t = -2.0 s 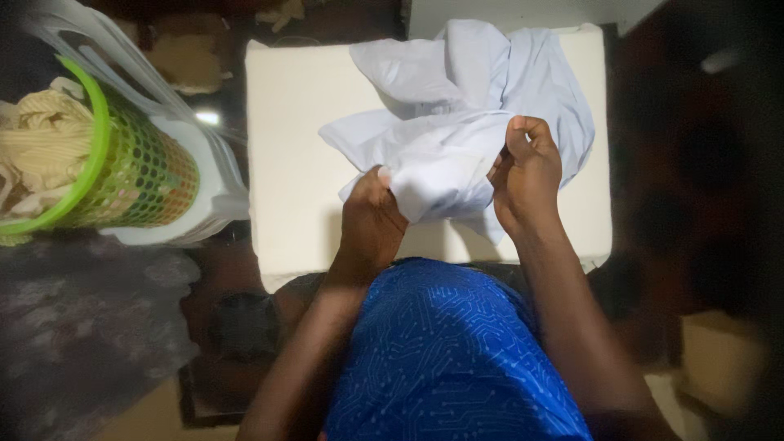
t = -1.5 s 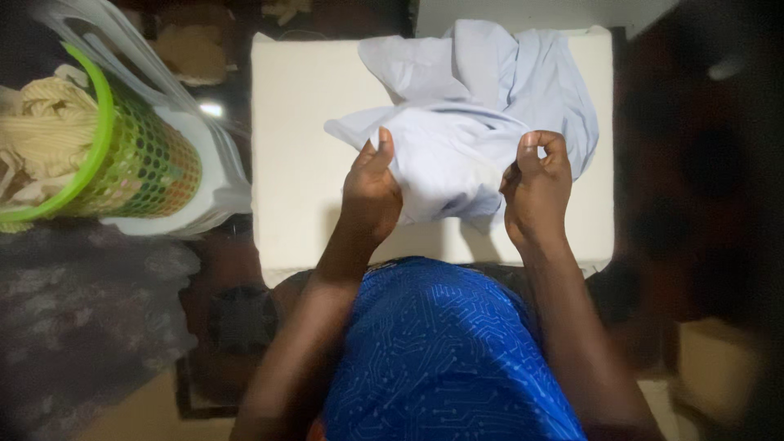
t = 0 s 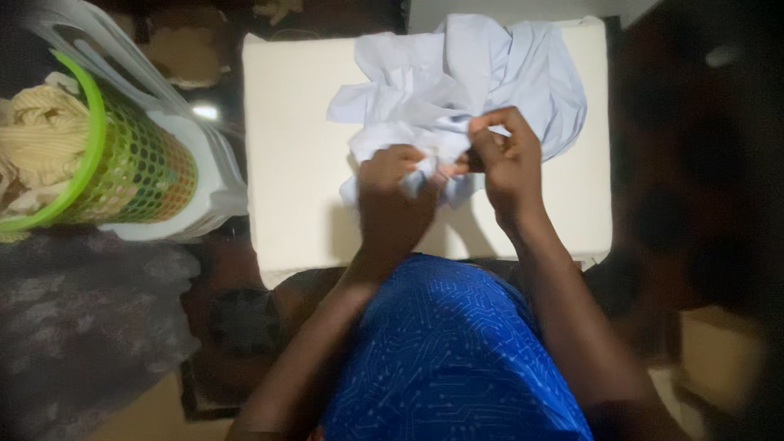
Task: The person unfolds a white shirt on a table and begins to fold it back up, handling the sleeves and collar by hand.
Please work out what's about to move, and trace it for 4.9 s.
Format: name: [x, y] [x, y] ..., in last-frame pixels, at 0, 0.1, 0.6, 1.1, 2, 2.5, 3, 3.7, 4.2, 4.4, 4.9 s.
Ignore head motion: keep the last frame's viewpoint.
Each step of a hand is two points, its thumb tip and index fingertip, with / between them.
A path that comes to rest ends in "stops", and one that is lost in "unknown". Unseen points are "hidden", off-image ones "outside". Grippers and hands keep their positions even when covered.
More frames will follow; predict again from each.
white collared shirt: [463, 104] [462, 105] [457, 105] [457, 111] [458, 122] [452, 119] [457, 112] [455, 114] [457, 117] [454, 114] [450, 115]
left hand: [439, 174]/[410, 159] [448, 174]/[420, 150] [362, 143]/[368, 125] [335, 114]/[384, 101] [406, 145]/[391, 143] [378, 105]/[380, 108] [407, 117]/[428, 122] [382, 103]/[407, 120] [396, 108]/[400, 125] [379, 105]/[390, 123] [414, 128]/[407, 151]
right hand: [472, 127]/[474, 129] [450, 139]/[449, 138] [441, 166]/[436, 154] [419, 181]/[409, 163] [508, 104]/[517, 133] [490, 112]/[492, 122] [479, 93]/[491, 102] [466, 132]/[449, 128] [505, 126]/[461, 138] [503, 119]/[450, 118] [482, 143]/[478, 144]

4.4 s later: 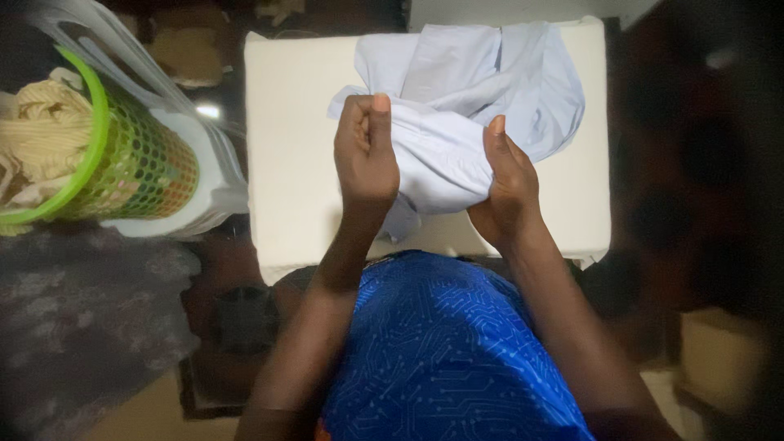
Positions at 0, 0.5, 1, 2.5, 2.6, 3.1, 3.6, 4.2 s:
white collared shirt: [454, 113] [451, 114] [452, 113] [452, 111] [450, 118] [456, 122] [460, 127] [469, 130]
left hand: [381, 104]/[392, 121] [415, 126]/[408, 150] [409, 123]/[415, 144] [461, 163]/[447, 131] [491, 191]/[482, 151] [453, 170]/[461, 178] [415, 187]/[407, 167] [451, 157]/[446, 161]
right hand: [503, 118]/[451, 117] [483, 141]/[478, 143] [483, 131]/[466, 146] [458, 181]/[469, 182] [456, 184]/[466, 180] [536, 122]/[512, 111] [588, 108]/[538, 91] [608, 122]/[558, 107]

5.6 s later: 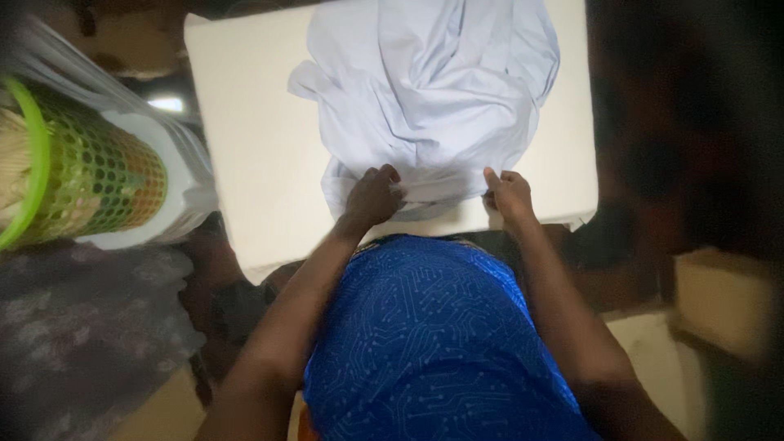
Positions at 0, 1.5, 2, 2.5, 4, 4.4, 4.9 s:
white collared shirt: [429, 104] [429, 107] [435, 113] [444, 116] [463, 116] [458, 115] [454, 118]
left hand: [403, 196]/[397, 184] [309, 141]/[298, 140] [351, 139]/[351, 146] [344, 99]/[345, 111] [420, 126]/[422, 130] [429, 144]/[432, 144] [435, 145]/[437, 143]
right hand: [487, 170]/[496, 185] [507, 123]/[519, 132] [500, 118]/[515, 123] [478, 133]/[499, 107] [491, 120]/[488, 127] [488, 121]/[486, 127] [485, 123]/[486, 141]

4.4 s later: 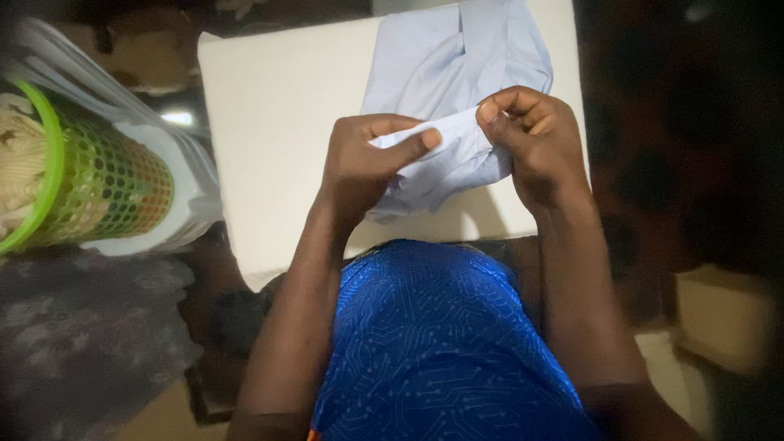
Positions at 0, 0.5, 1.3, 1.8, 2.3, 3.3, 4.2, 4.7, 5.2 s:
white collared shirt: [453, 105] [449, 108] [450, 114] [447, 119] [448, 113] [454, 118] [457, 113] [457, 124] [450, 130]
left hand: [426, 132]/[429, 135] [432, 132]/[434, 134] [425, 139]/[425, 142] [416, 143]/[404, 142] [410, 129]/[409, 129] [417, 146]/[407, 143] [417, 156]/[412, 160] [394, 152]/[385, 150] [376, 101]/[381, 116]
right hand: [482, 111]/[480, 117] [479, 111]/[481, 129] [468, 130]/[473, 133] [513, 87]/[506, 97] [472, 115]/[482, 119] [452, 144]/[455, 149] [433, 157]/[436, 162] [464, 135]/[466, 142] [485, 118]/[491, 121]

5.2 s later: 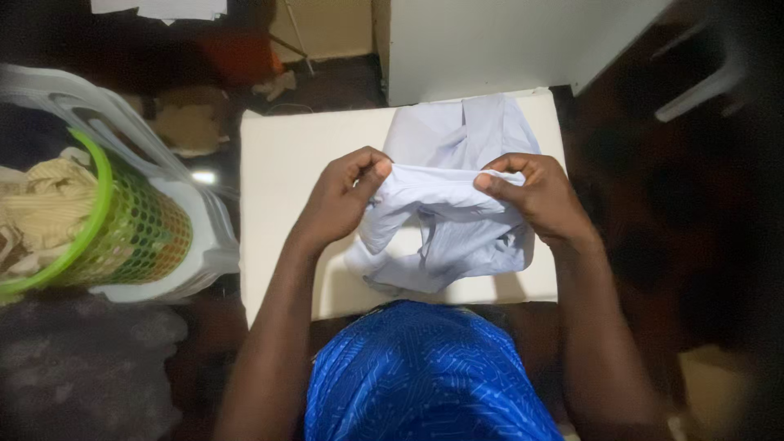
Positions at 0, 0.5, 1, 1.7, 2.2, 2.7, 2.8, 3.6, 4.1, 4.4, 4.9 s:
white collared shirt: [450, 192] [447, 192] [451, 194] [460, 189] [446, 192] [444, 193] [443, 192] [439, 195] [432, 184] [427, 191] [425, 189]
left hand: [390, 167]/[392, 178] [401, 184]/[395, 184] [410, 206]/[399, 200] [375, 166]/[386, 174] [350, 164]/[337, 146] [361, 179]/[350, 144] [358, 176]/[347, 150] [341, 172]/[332, 162] [291, 142]/[288, 134] [291, 144]/[286, 130] [268, 144]/[262, 123]
right hand: [479, 185]/[484, 187] [500, 161]/[500, 166] [493, 173]/[492, 176] [497, 178]/[489, 183] [511, 176]/[506, 183] [503, 178]/[501, 184] [504, 181]/[500, 189] [489, 201]/[490, 202] [481, 203]/[482, 210] [481, 208]/[484, 216] [478, 229]/[481, 232]

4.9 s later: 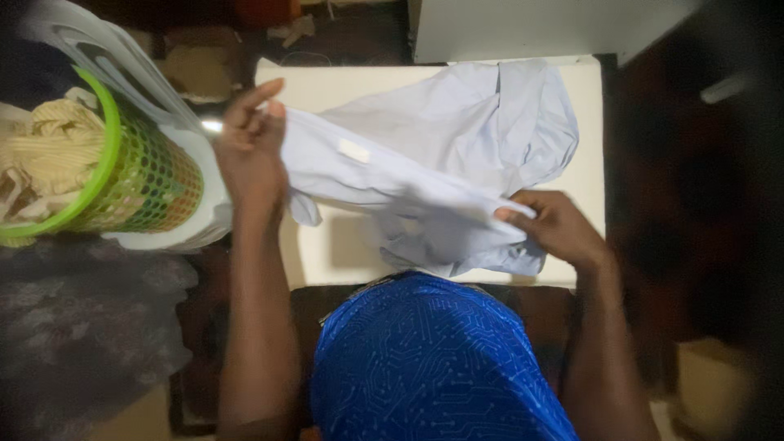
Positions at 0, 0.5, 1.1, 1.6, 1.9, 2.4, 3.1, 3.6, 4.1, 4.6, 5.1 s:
white collared shirt: [447, 169] [393, 151] [423, 145] [419, 155] [402, 159] [395, 150] [374, 148] [335, 154] [247, 170] [306, 167] [346, 157]
left hand: [282, 111]/[277, 88] [183, 95]/[167, 78] [412, 217]/[397, 172] [302, 159]/[303, 154] [229, 157]/[228, 150] [374, 230]/[382, 236] [374, 179]/[387, 176] [206, 192]/[232, 171] [44, 228]/[78, 197] [224, 173]/[241, 162] [257, 140]/[271, 130]
right hand: [499, 215]/[500, 218] [471, 208]/[476, 204] [430, 192]/[416, 186] [453, 218]/[463, 183] [470, 205]/[472, 180] [473, 186]/[479, 186] [470, 192]/[474, 194] [452, 170]/[447, 151] [522, 139]/[529, 130] [497, 247]/[499, 237] [475, 270]/[479, 266]

